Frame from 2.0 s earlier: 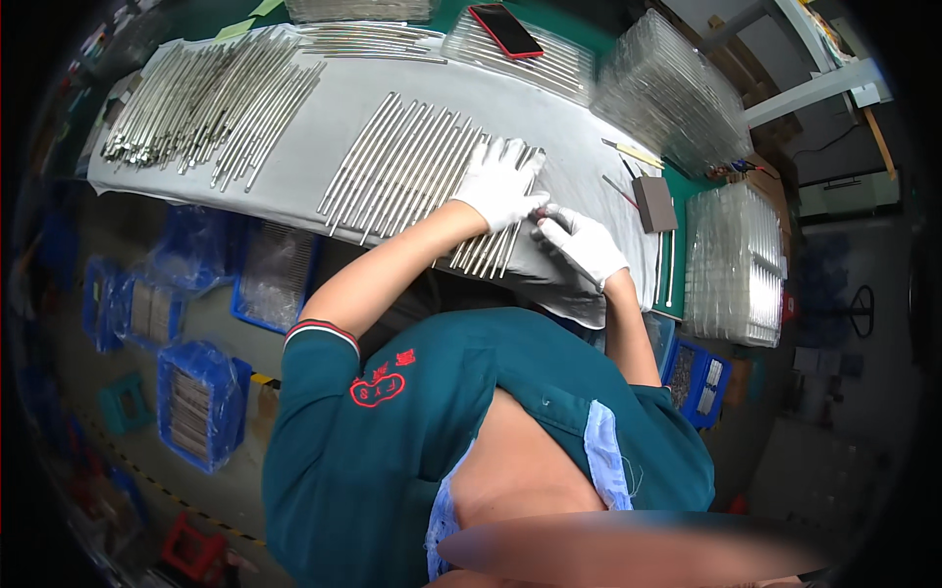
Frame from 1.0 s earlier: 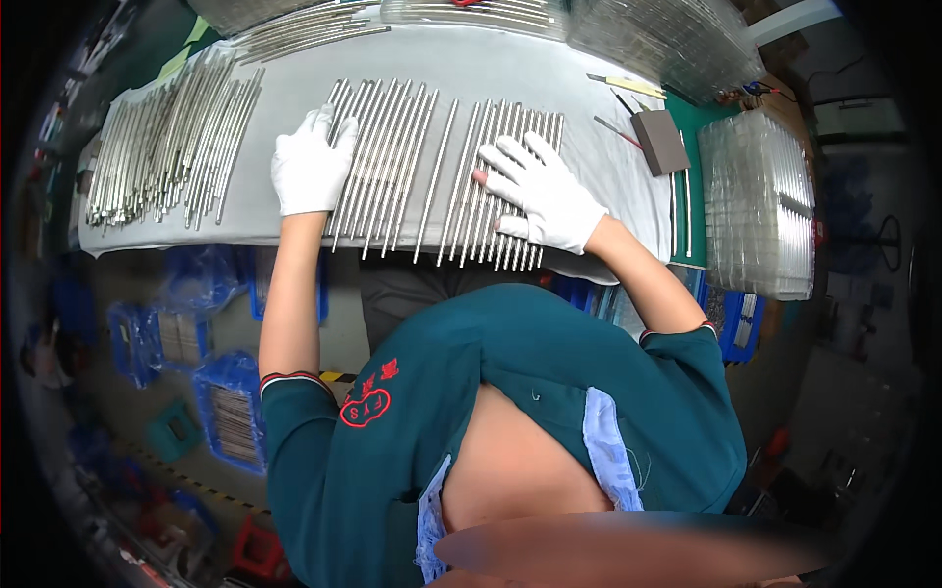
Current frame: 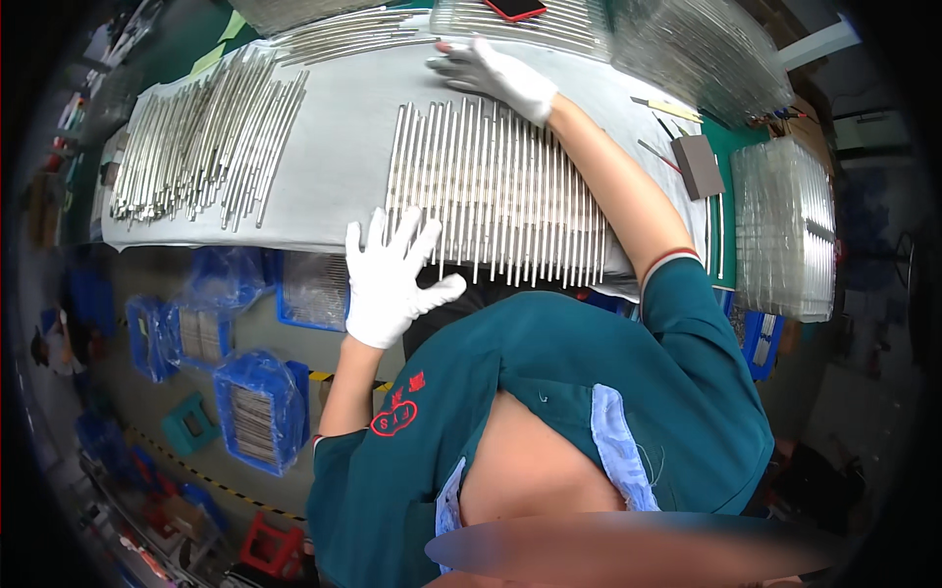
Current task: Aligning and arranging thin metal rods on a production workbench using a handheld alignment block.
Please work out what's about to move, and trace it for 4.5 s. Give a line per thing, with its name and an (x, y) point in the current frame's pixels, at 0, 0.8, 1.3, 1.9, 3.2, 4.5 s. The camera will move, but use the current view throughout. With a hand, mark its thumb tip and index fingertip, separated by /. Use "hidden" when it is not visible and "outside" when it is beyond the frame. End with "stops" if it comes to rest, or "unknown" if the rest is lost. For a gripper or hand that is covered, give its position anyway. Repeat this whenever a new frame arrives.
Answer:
dark gray rectangular block: (698, 166) (698, 166) (698, 166) (698, 166) (627, 182) (614, 184)
left hand: (458, 280)/(428, 220) (509, 291)/(513, 215) (554, 294)/(564, 230) (599, 299)/(612, 258) (562, 290)/(572, 241) (576, 294)/(575, 257)
right hand: (469, 41)/(434, 48) (475, 47)/(434, 66) (537, 51)/(495, 59) (571, 76)/(543, 77) (622, 208)/(645, 166) (625, 203)/(612, 164)

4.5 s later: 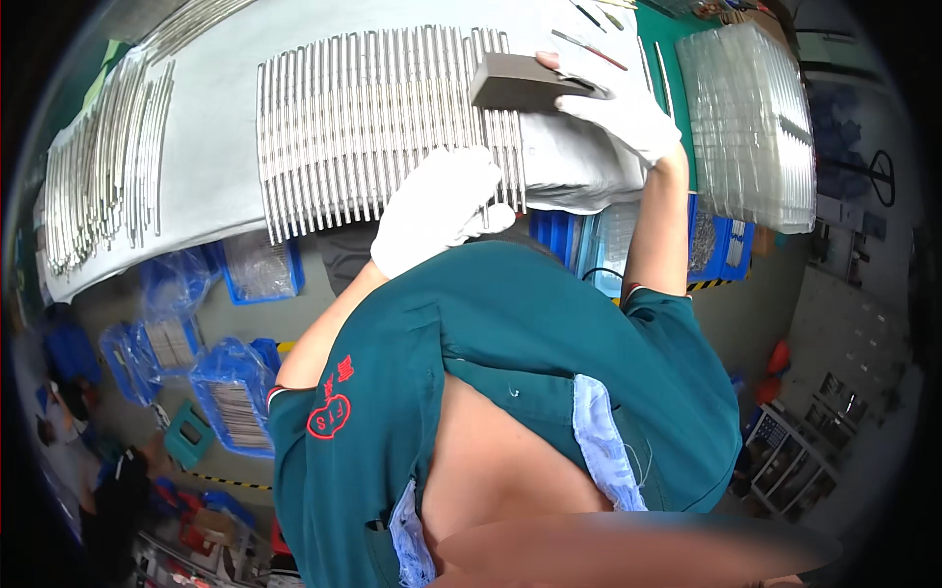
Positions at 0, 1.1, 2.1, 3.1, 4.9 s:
dark gray rectangular block: (527, 84) (577, 75) (538, 89) (590, 44) (431, 135)
left hand: (502, 218)/(494, 175) (499, 220)/(492, 163) (510, 219)/(513, 183) (528, 223)/(537, 167) (227, 123)/(254, 85)
right hand: (546, 104)/(522, 61) (587, 107)/(613, 60) (559, 110)/(544, 66) (589, 70)/(632, 42) (478, 159)/(454, 113)

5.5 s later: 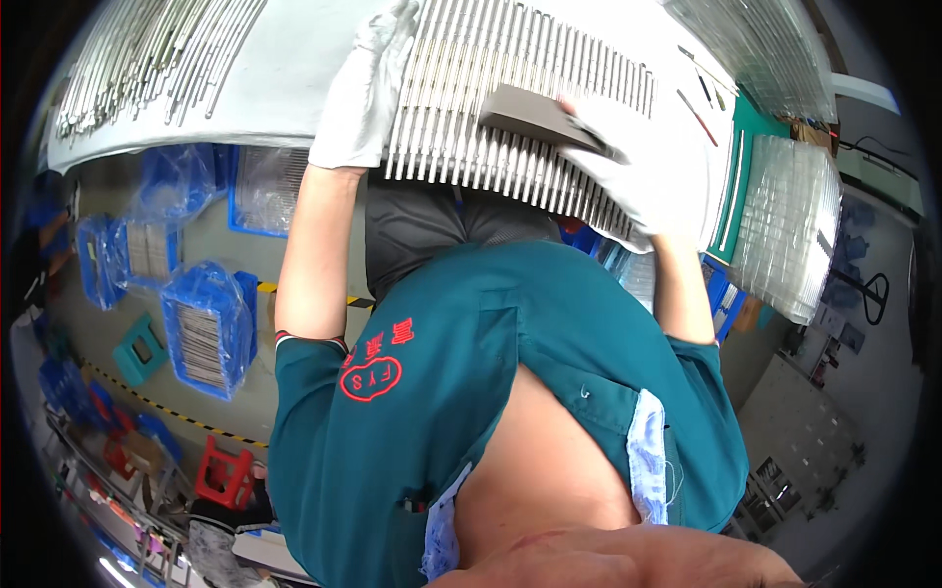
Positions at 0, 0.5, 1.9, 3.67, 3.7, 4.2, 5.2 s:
dark gray rectangular block: (536, 118) (528, 118) (614, 127) (597, 106) (605, 109) (661, 179) (491, 98)
row of thin metal rods: (515, 106) (512, 106) (487, 98) (496, 103) (502, 103) (527, 111) (536, 108)
left hand: (348, 62)/(400, 15) (334, 72)/(400, 14) (379, 14)/outside (501, 118)/(495, 56) (508, 121)/(503, 58) (440, 68)/(429, 15) outside
right hand: (571, 152)/(563, 96) (556, 145)/(543, 89) (631, 171)/(645, 120) (623, 141)/(625, 90) (629, 146)/(633, 95) (669, 213)/(687, 167) (538, 140)/(518, 83)

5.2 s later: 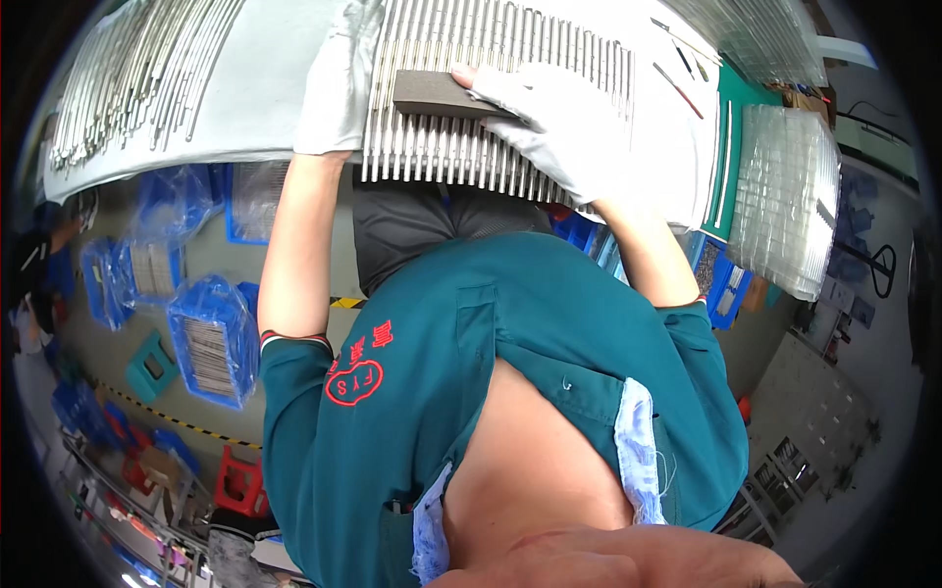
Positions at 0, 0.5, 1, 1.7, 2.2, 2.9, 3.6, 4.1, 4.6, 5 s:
dark gray rectangular block: (445, 94) (416, 90) (460, 96) (718, 67) (670, 31) (660, 26) (663, 26) (657, 28) (656, 30) (647, 29)
row of thin metal rods: (497, 97) (494, 95) (498, 92) (496, 100) (496, 100) (493, 98) (495, 98) (485, 100) (482, 100) (476, 99)
left hand: (329, 14)/outside (348, 21)/outside (337, 13)/outside (389, 147)/(365, 90) (423, 183)/(378, 106) (406, 134)/(399, 54) (408, 135)/(395, 55) (454, 146)/(439, 57) (387, 137)/(369, 63) (449, 146)/(430, 62)
right hand: (499, 129)/(467, 75) (472, 120)/(431, 70) (503, 121)/(471, 70) (702, 82)/(745, 83) (654, 52)/(710, 49) (643, 45)/(692, 38) (647, 46)/(695, 40) (644, 45)/(697, 34) (642, 43)/(695, 33) (645, 48)/(691, 41)

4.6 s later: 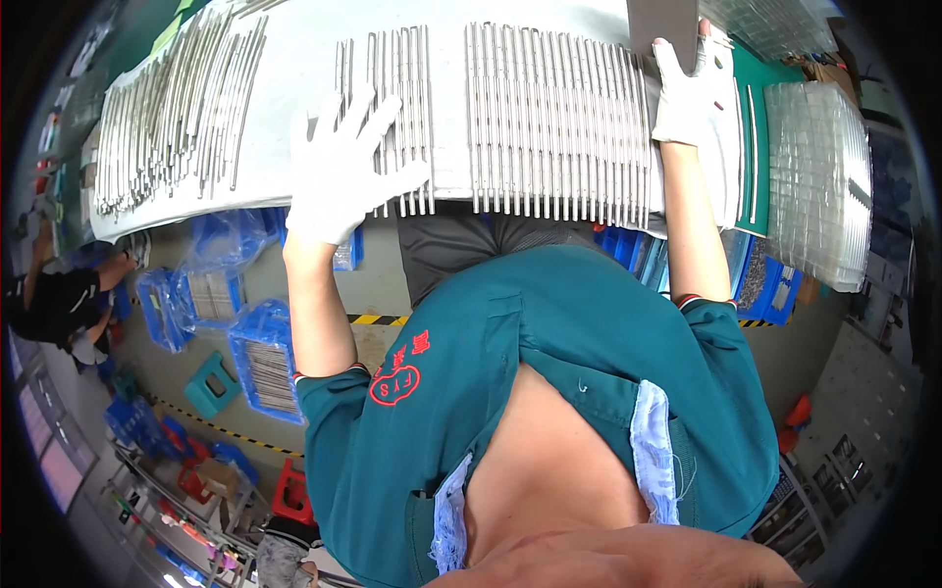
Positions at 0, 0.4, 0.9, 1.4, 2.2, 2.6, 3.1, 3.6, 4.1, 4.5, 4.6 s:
dark gray rectangular block: (662, 24) (653, 24) (649, 36) (656, 36) (683, 47) (665, 45) (666, 47) (671, 53) (660, 49) stops
left hand: (418, 168)/(390, 101) (477, 172)/(447, 93) (508, 176)/(487, 96) (456, 171)/(433, 105) (501, 166)/(484, 90) (530, 179)/(523, 104) (519, 179)/(505, 104) (526, 176)/(520, 94) (556, 182)/(557, 109) (536, 181)/(533, 107) (558, 183)/(557, 108)
right hand: (652, 41)/(702, 20) (655, 45)/(699, 29) (644, 44)/(663, 32) (641, 41)/(674, 27) (687, 46)/(727, 33) (662, 49)/(696, 45) (665, 40)/(696, 36) (675, 49)/(695, 34) (668, 39)/(687, 35) (663, 41)/(690, 39) (660, 38)/(685, 34)

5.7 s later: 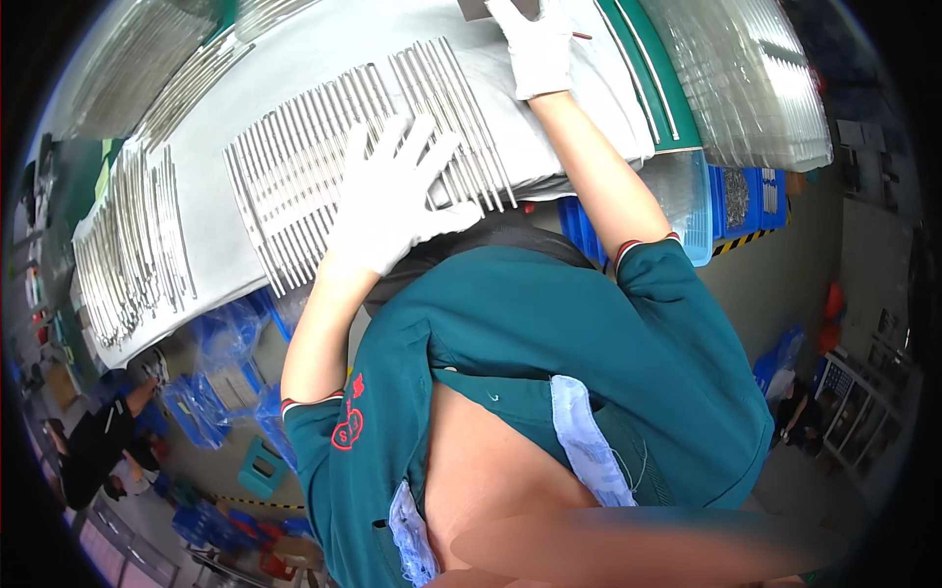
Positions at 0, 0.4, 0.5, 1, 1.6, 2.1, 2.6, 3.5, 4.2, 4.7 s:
dark gray rectangular block: (495, 9) (491, 2) (493, 2) (488, 2) (491, 1) (489, 2) (489, 1) outside outside (391, 92)
row of thin metal rods: (365, 159) (351, 163) (353, 161) (356, 161) (352, 166) (362, 162) (366, 160) (358, 166) (360, 165) (350, 171)
left hand: (471, 212)/(443, 135) (471, 232)/(446, 158) (480, 232)/(457, 157) (501, 231)/(491, 149) (496, 234)/(479, 156) (463, 239)/(440, 168) (479, 247)/(464, 174) (427, 247)/(391, 186) (417, 234)/(399, 193) (422, 239)/(402, 212)
right hand: (477, 13)/outside (482, 4)/outside outside (483, 3)/outside (486, 2)/outside (483, 3)/outside (486, 6)/outside outside (489, 4)/outside (423, 106)/(398, 53)

